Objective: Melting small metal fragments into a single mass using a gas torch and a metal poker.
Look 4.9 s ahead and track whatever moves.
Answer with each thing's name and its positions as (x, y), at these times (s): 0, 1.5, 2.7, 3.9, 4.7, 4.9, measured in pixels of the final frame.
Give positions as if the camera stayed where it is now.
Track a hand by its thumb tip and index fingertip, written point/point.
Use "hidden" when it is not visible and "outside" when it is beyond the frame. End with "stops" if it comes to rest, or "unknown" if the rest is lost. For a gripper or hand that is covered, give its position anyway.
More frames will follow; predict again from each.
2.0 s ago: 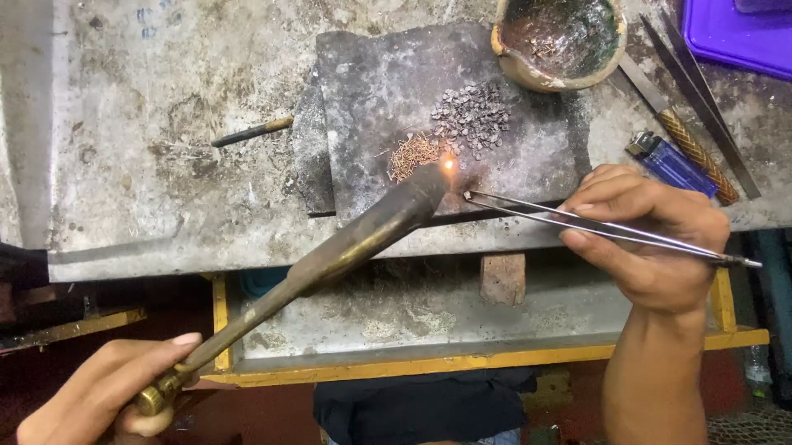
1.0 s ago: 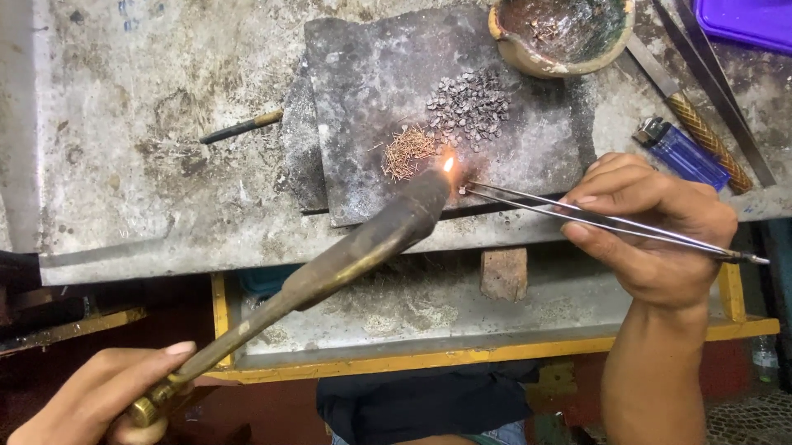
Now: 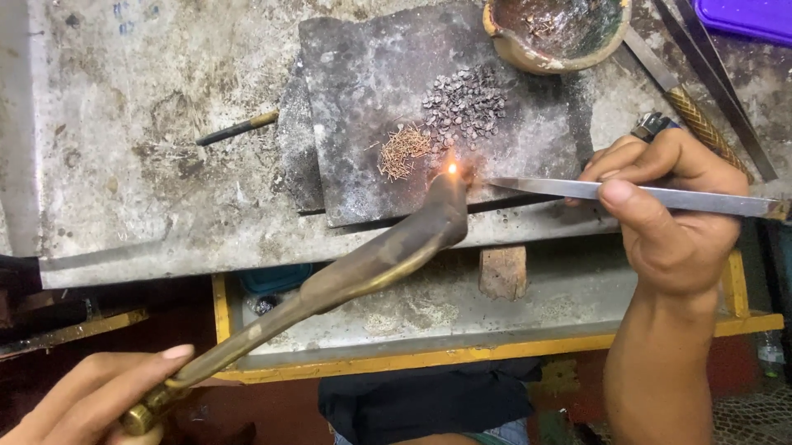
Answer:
brass gas torch: (324, 290) (298, 294) (303, 292) (350, 299) (357, 312) (353, 320)
long steel tweezers: (637, 195) (634, 205) (582, 75) (624, 218) (614, 218) (612, 219)
left hand: (153, 416)/(193, 353) (153, 424)/(174, 358) (138, 413)/(179, 357) (210, 423)/(214, 348) (171, 407)/(212, 355) (169, 423)/(207, 363)
right hand: (608, 182)/(626, 191) (614, 187)/(635, 203) (545, 76)/(564, 117) (579, 221)/(604, 213) stops

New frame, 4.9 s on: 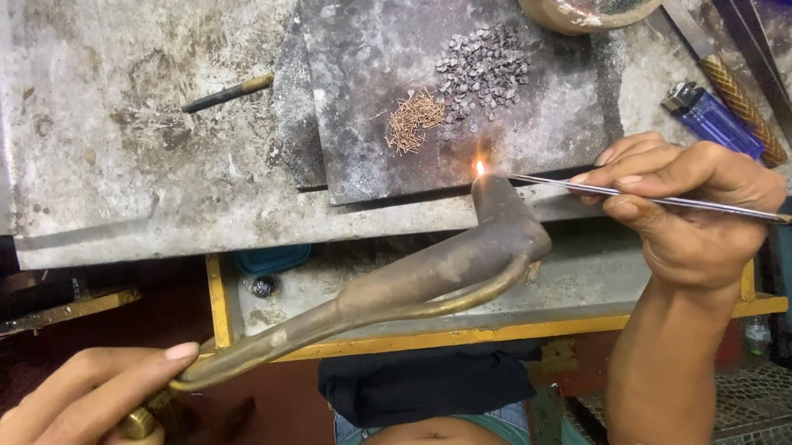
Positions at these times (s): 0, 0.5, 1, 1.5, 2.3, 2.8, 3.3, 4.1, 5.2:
brass gas torch: (359, 304) (365, 295) (358, 288) (359, 286) (360, 286) (348, 291) (336, 289) (305, 273) (271, 235)
long steel tweezers: (646, 198) (638, 195) (637, 194) (635, 196) (632, 196) (634, 195) (637, 195) (737, 69) (602, 192)
left hand: (162, 413)/(202, 349) (172, 394)/(212, 343) (170, 395)/(215, 332) (172, 392)/(217, 332) (172, 392)/(218, 334) (163, 392)/(201, 337) (152, 387)/(192, 335) (136, 406)/(161, 346) (119, 402)/(135, 333)
right hand: (603, 199)/(631, 193) (603, 192)/(627, 190) (601, 196)/(631, 190) (598, 195)/(629, 192) (598, 193)/(624, 191) (599, 194)/(626, 191) (600, 192)/(631, 191) (778, 83)/(754, 88) (546, 184)/(574, 178)

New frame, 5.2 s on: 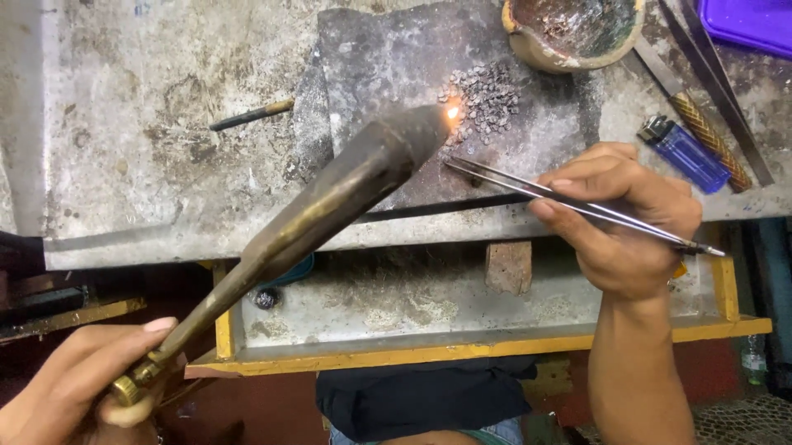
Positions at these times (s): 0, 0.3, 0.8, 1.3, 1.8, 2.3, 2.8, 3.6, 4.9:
brass gas torch: (287, 241) (281, 249) (289, 250) (343, 281) (376, 274) (373, 286) (363, 305) (379, 310) (320, 310)
long steel tweezers: (584, 206) (615, 212) (608, 217) (624, 199) (632, 208) (628, 211) (621, 212) (612, 204) (647, 200)
left hand: (144, 388)/(163, 324) (135, 413)/(147, 328) (156, 403)/(178, 322) (180, 388)/(219, 333) (216, 354)/(253, 317) (208, 365)/(246, 321) (196, 387)/(235, 334) (192, 391)/(232, 336) (135, 418)/(173, 338)
right hand: (535, 200)/(560, 194) (558, 214)/(588, 198) (552, 221)/(583, 204) (597, 170)/(627, 204) (609, 219)/(639, 200) (586, 218)/(625, 206) (581, 220)/(620, 203) (600, 215)/(637, 196) (607, 216)/(639, 191)

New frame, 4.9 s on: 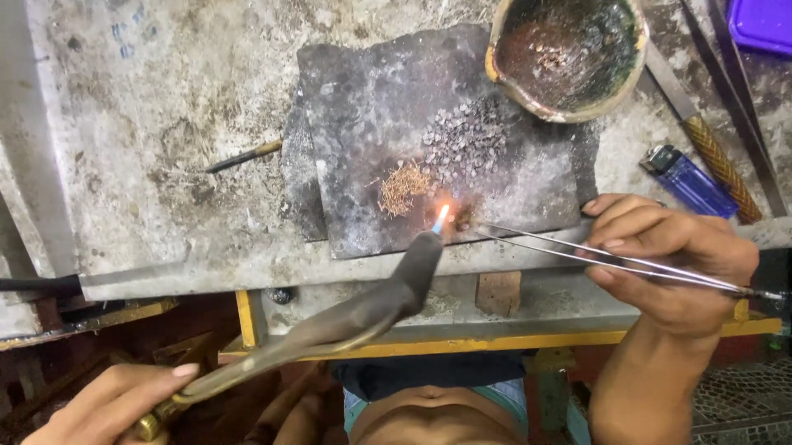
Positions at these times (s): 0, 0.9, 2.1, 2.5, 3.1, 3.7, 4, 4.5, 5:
brass gas torch: (322, 331) (277, 300) (224, 257) (159, 234) (27, 187) (39, 186) (58, 185) (76, 176) (75, 168)
long steel tweezers: (625, 263) (590, 274) (665, 243) (684, 304) (517, 283) (553, 277) (632, 281) (659, 250) (642, 236)
left hand: (172, 439)/(196, 368) (149, 410)/(169, 369) (146, 426)/(153, 375) unknown
right hand: (585, 272)/(618, 254) (566, 280)/(593, 279) (692, 258)/(705, 249) (681, 295)/(690, 287) (473, 261)/(502, 268) (517, 252)/(539, 266) (605, 255)/(625, 276) (657, 232)/(674, 254) (617, 211)/(639, 232)

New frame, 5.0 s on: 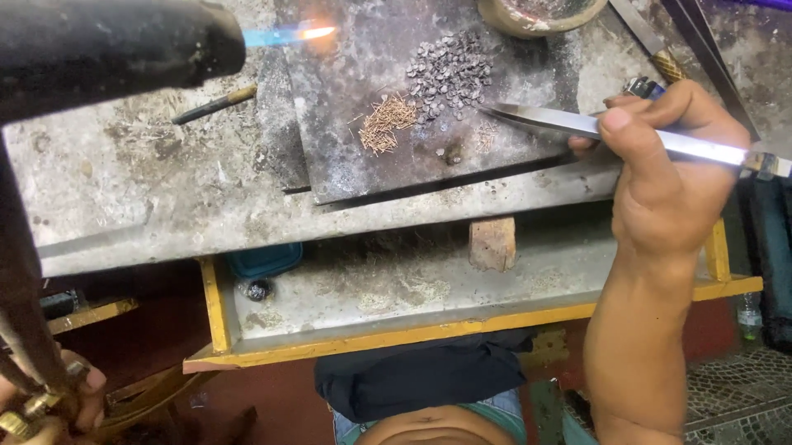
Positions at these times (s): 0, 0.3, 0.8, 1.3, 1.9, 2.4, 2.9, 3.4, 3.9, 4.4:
brass gas torch: (15, 124) (23, 122) (23, 130) (116, 174) (302, 282) (327, 285) (356, 286) (364, 288) (366, 288) (366, 297)
long steel tweezers: (637, 135) (633, 142) (617, 128) (532, 64) (615, 177) (606, 177) (605, 176) (600, 176) (595, 175) (594, 173)
left hand: (89, 418)/(97, 366) (104, 422)/(108, 368) (106, 436)/(106, 376) (115, 433)/(68, 350) (136, 419)/(171, 347) (138, 409)/(198, 343) (159, 390)/(201, 338) (217, 399)/(205, 330) (173, 378)/(208, 334) (196, 389)/(207, 337)
right hand: (610, 110)/(633, 134) (602, 118)/(630, 140) (593, 105)/(628, 123) (529, 63)/(572, 71) (588, 181)/(621, 173) (595, 178)/(625, 178) (598, 186)/(625, 172) stops

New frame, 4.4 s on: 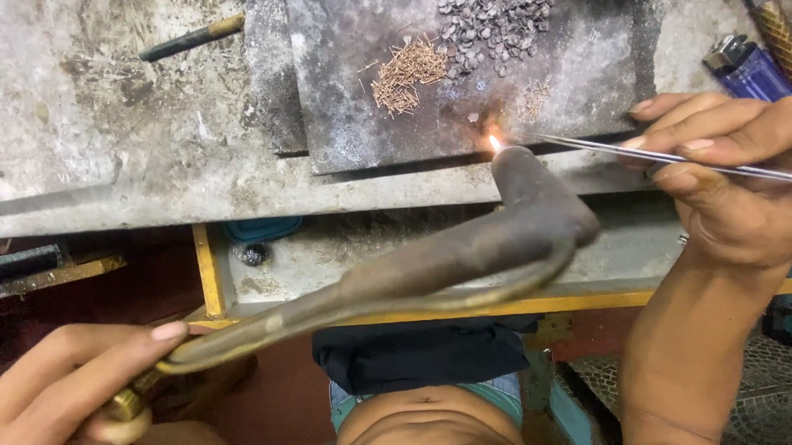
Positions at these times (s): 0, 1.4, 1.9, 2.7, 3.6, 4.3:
brass gas torch: (369, 284) (371, 292) (370, 267) (368, 263) (362, 279) (325, 264)
left hand: (167, 383)/(180, 327) (130, 380)/(176, 329) (171, 360)/(188, 311) (190, 366)/(190, 308) (122, 417)/(144, 335) (104, 428)/(120, 333)

